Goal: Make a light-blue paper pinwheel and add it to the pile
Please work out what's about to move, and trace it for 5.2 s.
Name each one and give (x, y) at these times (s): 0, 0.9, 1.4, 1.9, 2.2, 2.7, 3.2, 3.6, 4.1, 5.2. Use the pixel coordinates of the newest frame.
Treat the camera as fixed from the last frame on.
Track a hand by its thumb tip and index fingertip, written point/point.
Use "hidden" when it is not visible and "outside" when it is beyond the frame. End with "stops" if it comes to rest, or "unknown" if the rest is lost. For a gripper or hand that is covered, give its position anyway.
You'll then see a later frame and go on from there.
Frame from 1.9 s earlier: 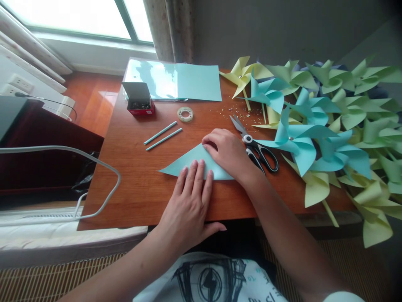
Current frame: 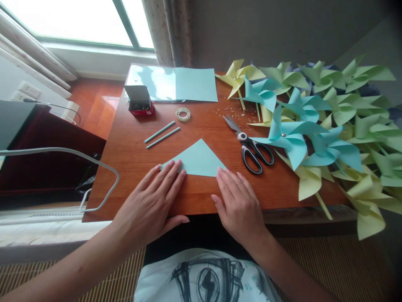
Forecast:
light-blue square paper sheet: (198, 161) (199, 161) (199, 161) (198, 160) (199, 160) (205, 158) (204, 163) (205, 164) (196, 169) (204, 182)
left hand: (189, 218)/(187, 172) (209, 215)/(197, 176) (210, 214)/(199, 177) (212, 213)/(199, 176) (208, 210)/(200, 176) (192, 194)/(202, 171) (188, 193)/(207, 186) (187, 190)/(208, 184) (192, 193)/(204, 192) (171, 196)/(179, 195)
right hand: (215, 195)/(212, 174) (223, 184)/(219, 170) (227, 178)/(223, 164) (226, 175)/(222, 162) (228, 174)/(222, 164) (231, 187)/(222, 181) (229, 194)/(219, 188) (228, 195)/(219, 190) (222, 204)/(217, 192) (243, 179)/(232, 172)

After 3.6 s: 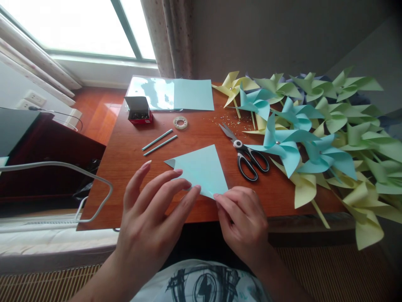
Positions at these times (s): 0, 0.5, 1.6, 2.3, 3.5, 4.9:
light-blue square paper sheet: (200, 172) (191, 178) (200, 190) (200, 183) (195, 173) (196, 178)
left hand: (181, 199)/(202, 192) (186, 201)/(198, 200) (167, 204)/(175, 203) (164, 200)/(172, 197) (207, 208)/(211, 182) (216, 221)/(213, 191)
right hand: (223, 203)/(214, 198) (216, 213)/(211, 200) (238, 187)/(227, 180) (238, 186)/(229, 184) (208, 169)/(204, 161) (203, 162)/(207, 161)

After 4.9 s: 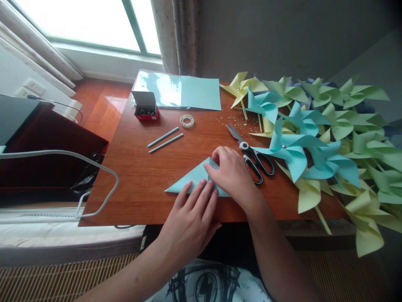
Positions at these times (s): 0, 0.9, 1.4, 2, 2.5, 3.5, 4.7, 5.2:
light-blue square paper sheet: (201, 178) (217, 196) (215, 198) (216, 198) (215, 198) (207, 175) (206, 171) (207, 180)
left hand: (221, 222)/(218, 192) (209, 183)/(210, 186) (209, 185)/(210, 187) (208, 186)/(210, 187) (207, 186)/(209, 186) (210, 194)/(214, 178) (212, 195)/(212, 172) (206, 165)/(203, 169)
right hand: (208, 162)/(213, 162) (216, 175)/(213, 177) (214, 175)/(215, 177) (213, 175)/(215, 176) (213, 177)/(214, 177) (209, 157)/(207, 158) (209, 152)/(207, 154) (207, 159)/(207, 161)

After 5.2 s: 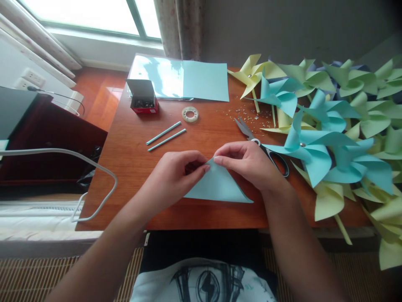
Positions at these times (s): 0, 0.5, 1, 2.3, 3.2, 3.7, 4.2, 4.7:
light-blue square paper sheet: (213, 185) (213, 185) (215, 178) (210, 175) stops
left hand: (212, 168)/(208, 172) (208, 167)/(206, 170) (224, 192)/(220, 174) (224, 206)/(220, 181) (237, 235)/(220, 189) (233, 243)/(235, 195) (230, 238)/(235, 194) (230, 238)/(235, 195)
right hand: (212, 160)/(212, 162) (215, 157)/(214, 159) (215, 153)/(213, 157) (214, 154)/(216, 156) (214, 153)/(217, 155) (215, 153)/(216, 155) (238, 189)/(231, 180) (262, 196)/(250, 182)

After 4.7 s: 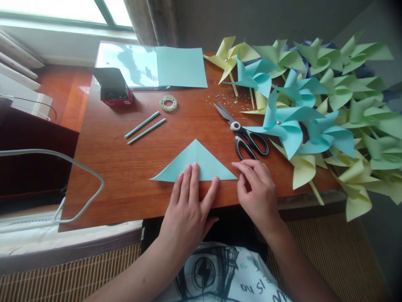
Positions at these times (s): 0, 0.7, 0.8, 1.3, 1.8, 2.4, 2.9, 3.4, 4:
light-blue square paper sheet: (195, 163) (195, 164) (195, 164) (195, 166) (195, 165) (197, 165) (199, 156) (193, 170) (202, 170)
left hand: (219, 217)/(218, 177) (216, 220)/(209, 178) (208, 219)/(199, 179) (168, 222)/(149, 181) (193, 221)/(178, 181) (199, 213)/(194, 181) (174, 186)/(185, 173) (175, 167)/(179, 162) (174, 162)/(190, 154)
right hand: (244, 174)/(232, 163) (228, 191)/(221, 178) (228, 191)/(221, 178) (228, 191)/(221, 178) (227, 173)/(224, 161) (224, 171)/(225, 175) (231, 186)/(230, 190) (224, 196)/(219, 191) (234, 167)/(229, 155)

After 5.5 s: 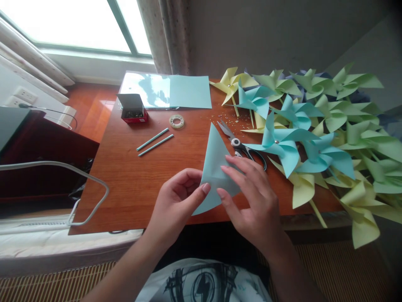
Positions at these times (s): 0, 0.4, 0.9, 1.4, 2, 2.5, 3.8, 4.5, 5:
light-blue square paper sheet: (217, 172) (217, 174) (215, 181) (213, 183) (214, 182) (217, 182) (216, 197) (215, 200) (195, 188)
left hand: (215, 189)/(210, 183) (211, 186)/(209, 185) (206, 181)/(204, 180) (203, 180)/(198, 179) (203, 180)/(200, 179) (208, 185)/(202, 182) (208, 190)/(209, 184) (209, 191)/(209, 190) (188, 172)/(185, 172)
right hand: (222, 189)/(220, 170) (226, 186)/(220, 173) (222, 188)/(217, 176) (222, 189)/(217, 177) (221, 190)/(215, 176) (213, 192)/(204, 177) (211, 197)/(206, 175) (217, 189)/(210, 194) (233, 185)/(230, 191)

